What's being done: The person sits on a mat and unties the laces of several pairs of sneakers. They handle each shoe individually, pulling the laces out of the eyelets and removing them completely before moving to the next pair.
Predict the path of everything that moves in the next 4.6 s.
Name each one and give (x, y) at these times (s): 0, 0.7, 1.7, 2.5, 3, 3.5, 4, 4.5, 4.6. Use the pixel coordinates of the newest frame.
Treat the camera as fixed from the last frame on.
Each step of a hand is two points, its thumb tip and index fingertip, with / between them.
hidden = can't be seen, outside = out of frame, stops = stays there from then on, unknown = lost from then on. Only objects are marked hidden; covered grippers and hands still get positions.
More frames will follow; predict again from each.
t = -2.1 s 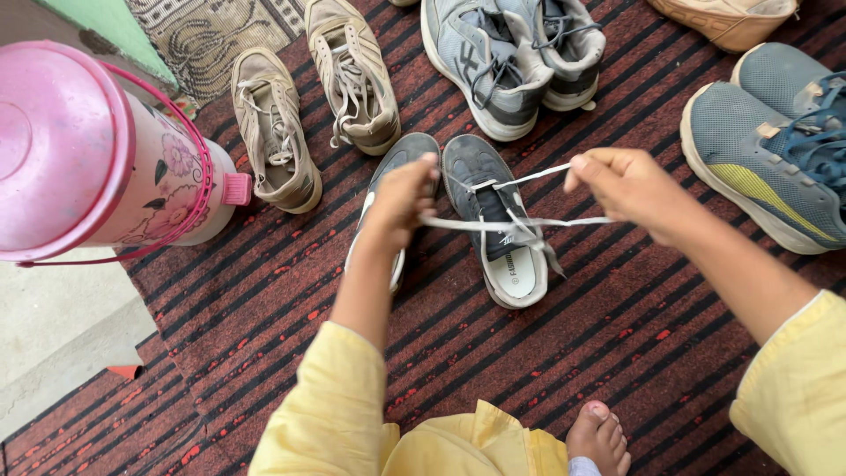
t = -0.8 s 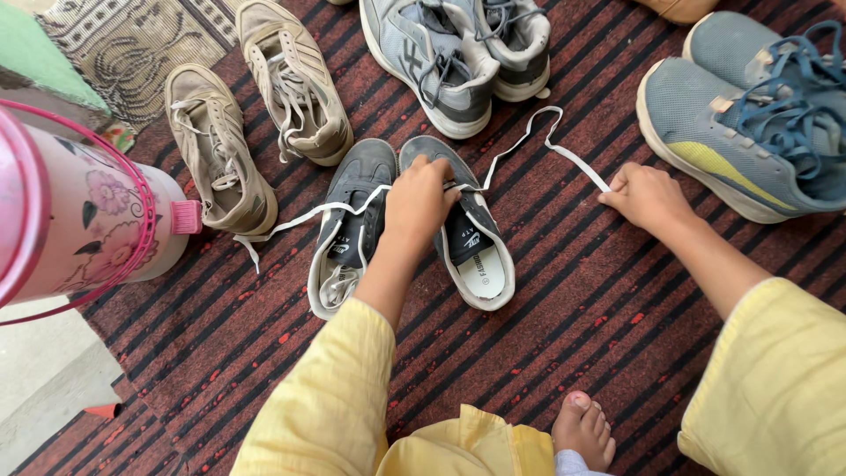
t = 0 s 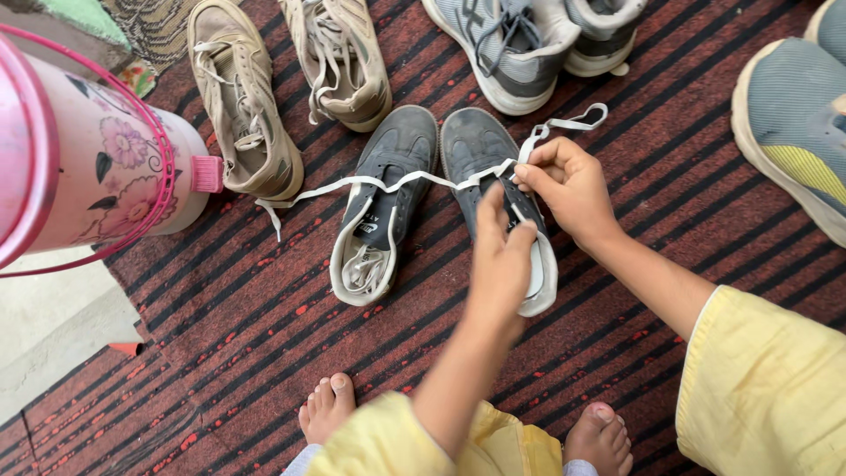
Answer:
white shoelace: (492, 172) (491, 178) (493, 174) (495, 167) (513, 203) (476, 216) (469, 190) (469, 179) (469, 181)
dark grey Nike sneaker with white insole: (496, 205) (496, 210) (496, 211) (503, 256) (503, 256) (503, 256) (495, 225) (489, 212) (489, 213)
left hand: (524, 221)/(499, 186) (500, 202)/(502, 182) (508, 207)/(506, 195) (488, 164)/(495, 169) (519, 257)/(490, 182) (450, 208)/(461, 198) (495, 190)/(514, 204) (497, 187)/(503, 193) (495, 179)/(500, 184)
right hand: (520, 168)/(527, 163) (511, 178)/(517, 176) (514, 172)/(513, 172) (571, 141)/(549, 135) (537, 189)/(534, 187) (494, 270)/(483, 238) (512, 211)/(516, 178) (525, 194)/(507, 165) (524, 194)/(506, 167)

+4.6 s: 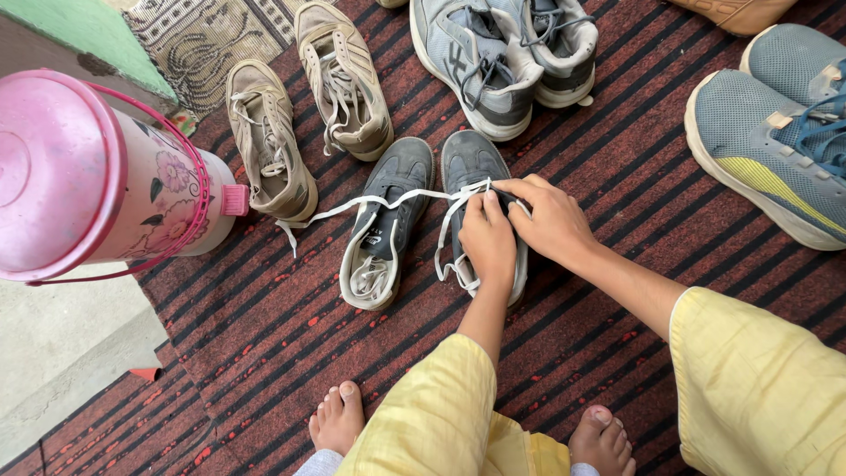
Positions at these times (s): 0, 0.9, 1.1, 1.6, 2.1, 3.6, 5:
white shoelace: (465, 194) (463, 192) (463, 191) (462, 191) (465, 190) (493, 171) (517, 219)
dark grey Nike sneaker with white insole: (482, 217) (482, 213) (481, 213) (481, 213) (482, 215) (490, 275) (490, 275)
left hand: (488, 192)/(493, 199) (493, 203)/(498, 214) (491, 197)/(497, 205) (495, 199)/(495, 190) (494, 202)/(494, 183) (484, 168)/(497, 162) (450, 156)/(474, 162)
right hand: (513, 204)/(497, 182) (514, 203)/(498, 179) (513, 202)/(499, 179) (504, 169)/(504, 168) (497, 170)/(501, 169) (513, 128)/(501, 162) (459, 253)/(453, 248)

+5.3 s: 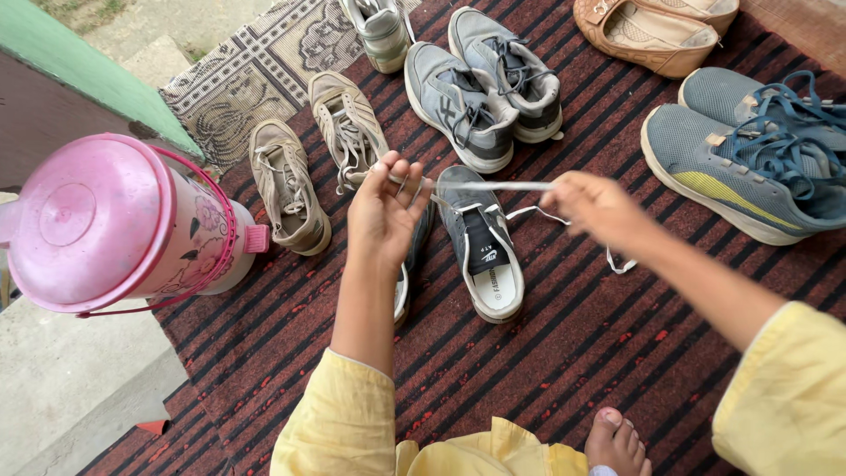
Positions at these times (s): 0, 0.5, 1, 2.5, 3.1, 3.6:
white shoelace: (502, 196) (533, 227) (535, 215) (521, 203) (523, 206) (488, 210)
dark grey Nike sneaker with white insole: (480, 243) (480, 243) (480, 243) (460, 228) (461, 228) (470, 229)
left hand: (382, 161)/(394, 156) (509, 198)/(508, 194) (527, 226)/(522, 224) (467, 244)/(453, 222) (455, 222)/(446, 208) (417, 209)/(419, 211)
right hand: (551, 187)/(545, 209) (643, 155)/(642, 142) (543, 191)/(530, 185) (477, 220)/(480, 216) (477, 220)/(476, 215) (503, 214)/(496, 206)

